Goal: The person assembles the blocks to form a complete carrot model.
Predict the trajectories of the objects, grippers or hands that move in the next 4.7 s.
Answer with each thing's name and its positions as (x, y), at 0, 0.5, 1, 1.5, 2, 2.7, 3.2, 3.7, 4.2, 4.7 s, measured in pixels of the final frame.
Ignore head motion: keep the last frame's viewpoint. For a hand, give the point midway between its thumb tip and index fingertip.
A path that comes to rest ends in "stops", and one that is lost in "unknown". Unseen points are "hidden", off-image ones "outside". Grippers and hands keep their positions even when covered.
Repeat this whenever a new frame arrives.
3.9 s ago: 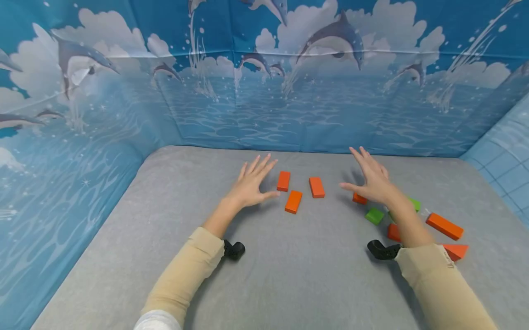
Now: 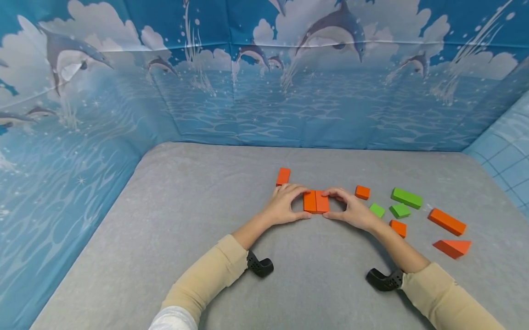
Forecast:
red-orange rectangular block: (283, 177) (283, 177) (284, 179) (292, 190) (298, 201) stops
small orange block: (362, 192) (362, 192) (362, 192) (362, 192) (362, 192) (362, 192) (362, 192) (362, 192) (360, 192) (351, 189)
left hand: (319, 201) (296, 176) (294, 179) (302, 191) (308, 202) (307, 201) (306, 195) (306, 195) unknown
right hand: (330, 205) (330, 206) (330, 206) (330, 205) (331, 205) (330, 205) (331, 203) (369, 182) (370, 191) (361, 192)

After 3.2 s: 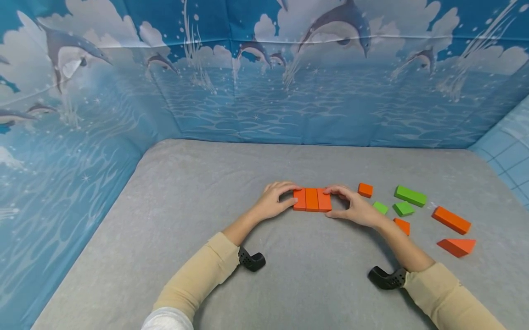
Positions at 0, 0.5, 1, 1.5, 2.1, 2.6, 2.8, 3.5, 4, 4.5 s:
small orange block: (365, 190) (365, 190) (364, 191) (354, 189) (313, 209) (308, 214) stops
right hand: (334, 202) (373, 181) (374, 190) (365, 190) (326, 210) (319, 216) (317, 217) (318, 218) (334, 207) (391, 214)

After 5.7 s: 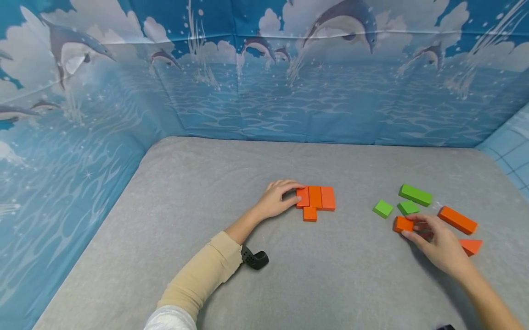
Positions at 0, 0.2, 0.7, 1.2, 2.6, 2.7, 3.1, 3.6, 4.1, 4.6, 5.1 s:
small orange block: (403, 225) (388, 218) (335, 214) (324, 214) stops
long orange block: (458, 220) (458, 220) (458, 220) (458, 220) (458, 220) (458, 220) (458, 220) (458, 220) (456, 219) (452, 206) (374, 207)
right hand: (411, 224) (396, 220) (344, 216) (333, 215) (355, 201) (373, 194) (437, 194) (467, 213) (473, 220) (467, 206) (390, 211)

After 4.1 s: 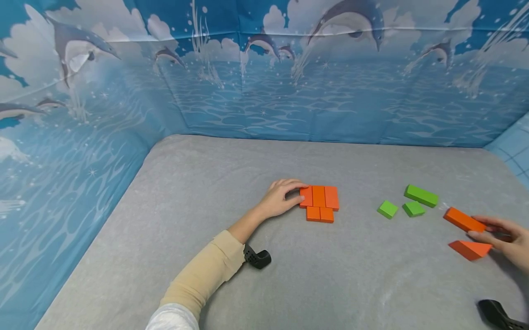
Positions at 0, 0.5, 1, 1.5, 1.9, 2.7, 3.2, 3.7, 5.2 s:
long orange block: (465, 221) (461, 208) (380, 208) (334, 219) (322, 226) stops
orange triangular block: (470, 249) (470, 249) (470, 249) (470, 249) (470, 249) (470, 249) (470, 249) (470, 249) (433, 242)
right hand: (481, 222) (476, 208) (396, 212) (347, 221) (335, 227) (335, 230) (356, 219) (439, 225) (441, 242)

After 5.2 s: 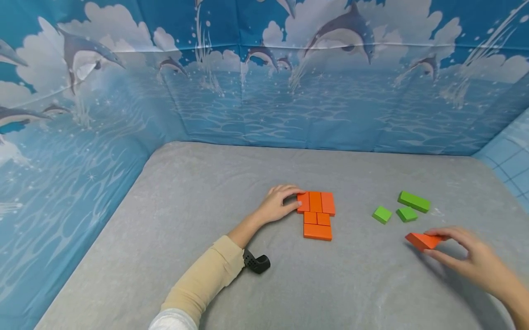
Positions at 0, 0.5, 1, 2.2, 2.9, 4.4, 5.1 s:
orange triangular block: (424, 241) (345, 238) (321, 242) stops
long green block: (414, 202) (414, 202) (414, 202) (414, 202) (414, 202) (414, 200) (402, 189)
right hand: (433, 244) (353, 240) (330, 246) (325, 244) (325, 244) (425, 200) (413, 190)

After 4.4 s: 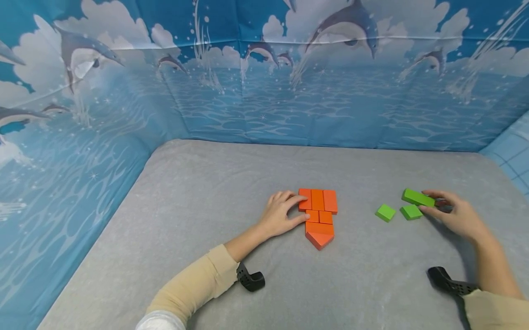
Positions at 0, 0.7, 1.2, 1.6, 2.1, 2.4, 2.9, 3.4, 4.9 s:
long green block: (418, 198) (406, 187) (338, 179) (318, 178) (316, 180) (315, 183) stops
right hand: (430, 198) (417, 188) (350, 180) (330, 179) (328, 179) (328, 182) (328, 183) (348, 172) (420, 211)

